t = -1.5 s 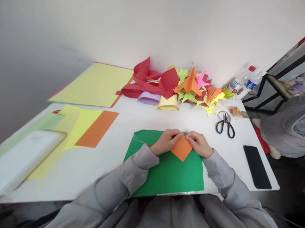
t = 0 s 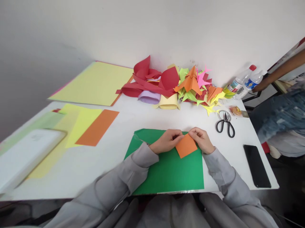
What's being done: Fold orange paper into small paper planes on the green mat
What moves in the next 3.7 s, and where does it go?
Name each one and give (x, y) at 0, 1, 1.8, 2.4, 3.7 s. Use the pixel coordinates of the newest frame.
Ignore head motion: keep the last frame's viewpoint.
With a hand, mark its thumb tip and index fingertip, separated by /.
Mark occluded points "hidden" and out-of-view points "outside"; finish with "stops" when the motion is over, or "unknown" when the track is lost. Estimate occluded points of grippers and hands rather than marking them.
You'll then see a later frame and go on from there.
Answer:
small folded orange paper square: (186, 146) (186, 147) (188, 143) (183, 144) (182, 142)
left hand: (184, 136)/(178, 142) (186, 137)/(181, 142) (185, 135)/(174, 139) (186, 136)/(185, 139) (185, 135)/(184, 133)

